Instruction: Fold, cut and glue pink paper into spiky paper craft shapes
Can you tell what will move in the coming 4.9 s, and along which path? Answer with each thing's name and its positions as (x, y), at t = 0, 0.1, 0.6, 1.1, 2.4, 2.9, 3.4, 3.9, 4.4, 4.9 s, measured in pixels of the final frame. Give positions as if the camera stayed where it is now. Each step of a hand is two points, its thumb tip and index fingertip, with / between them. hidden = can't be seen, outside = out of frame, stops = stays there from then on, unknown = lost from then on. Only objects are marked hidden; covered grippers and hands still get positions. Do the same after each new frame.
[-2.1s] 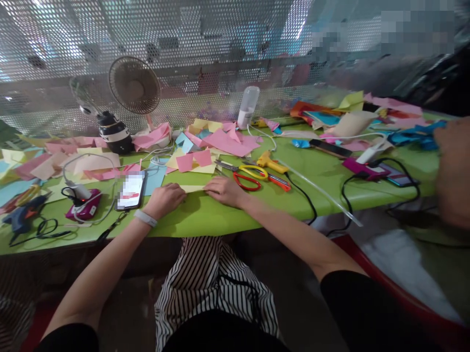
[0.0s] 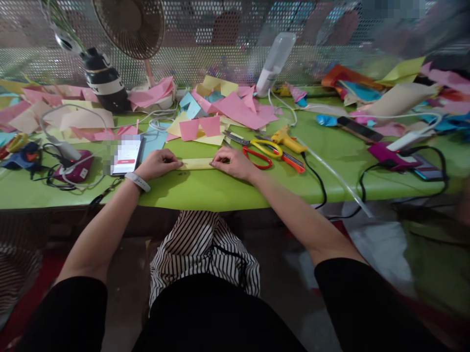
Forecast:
left hand: (183, 164)/(178, 166) (184, 165)/(179, 167) (186, 165)/(179, 168) (186, 167)/(179, 169) (184, 168)/(177, 169) (184, 169)/(179, 171) (185, 169)/(179, 171) (184, 169)/(179, 170) (191, 168)/(196, 159) (214, 192)/(205, 161)

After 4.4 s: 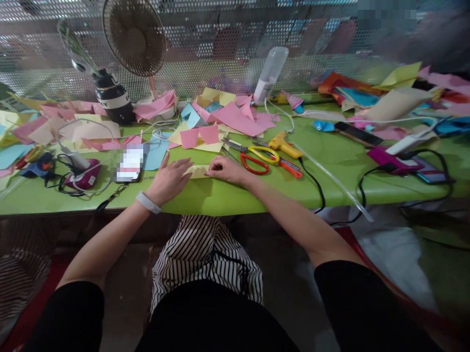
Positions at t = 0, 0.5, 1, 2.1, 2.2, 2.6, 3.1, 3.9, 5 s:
folded yellow paper strip: (200, 171) (196, 169) (195, 163) stops
left hand: (192, 175)/(196, 167) (213, 198)/(205, 168) unknown
right hand: (204, 174)/(211, 175) (200, 170)/(210, 172) (200, 166)/(206, 169) (202, 165)/(207, 168) (202, 165)/(206, 168) (205, 157)/(209, 163) (204, 165)/(209, 167) (208, 165)/(212, 166) unknown

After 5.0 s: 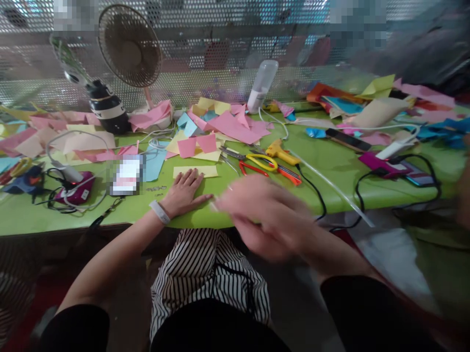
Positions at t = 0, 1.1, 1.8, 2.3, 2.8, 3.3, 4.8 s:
left hand: (210, 196)/(202, 175) (210, 198)/(199, 177) (210, 197)/(199, 176) (208, 195)/(199, 176) (210, 196)/(199, 176) (210, 196)/(199, 175) (196, 192)/(180, 178)

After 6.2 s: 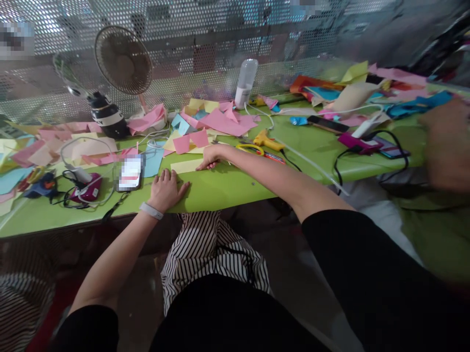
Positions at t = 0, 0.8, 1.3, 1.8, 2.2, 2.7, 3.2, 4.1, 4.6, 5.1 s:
orange utility knife: (274, 158) (274, 158) (274, 158) (274, 158) (274, 158) (274, 158) (275, 157) (224, 167) (224, 169) (220, 170)
left hand: (188, 183)/(174, 172) (191, 170)/(180, 169) (194, 175)/(183, 178) (172, 180)/(160, 182) (171, 160)/(166, 166) (193, 182)/(190, 166) (192, 181)/(190, 165) (197, 185)/(195, 169) (199, 187)/(197, 168) (206, 186)/(201, 166)
right hand: (194, 175)/(207, 167) (204, 172)/(220, 167) (206, 173)/(220, 168) (206, 173)/(220, 169) (222, 138)/(230, 143) (255, 138)/(251, 139) (265, 156)/(264, 150) (229, 172)/(230, 166) (228, 173)/(225, 166) (225, 173)/(222, 167)

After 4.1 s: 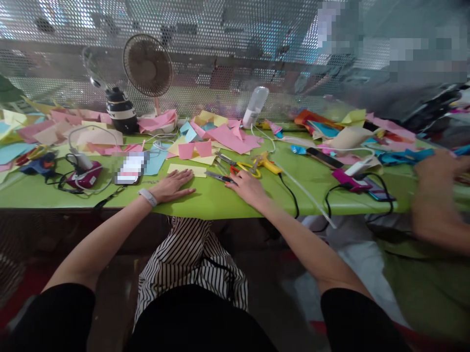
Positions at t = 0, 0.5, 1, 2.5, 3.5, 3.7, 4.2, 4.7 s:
orange utility knife: (224, 179) (223, 180) (220, 180) stops
left hand: (194, 191)/(196, 175) (196, 193)/(197, 174) (203, 194)/(202, 173) (204, 196)/(200, 173) (201, 192)/(194, 173) stops
right hand: (228, 185)/(229, 179) (226, 185)/(224, 178) (224, 185)/(222, 178) (219, 187)/(219, 182) stops

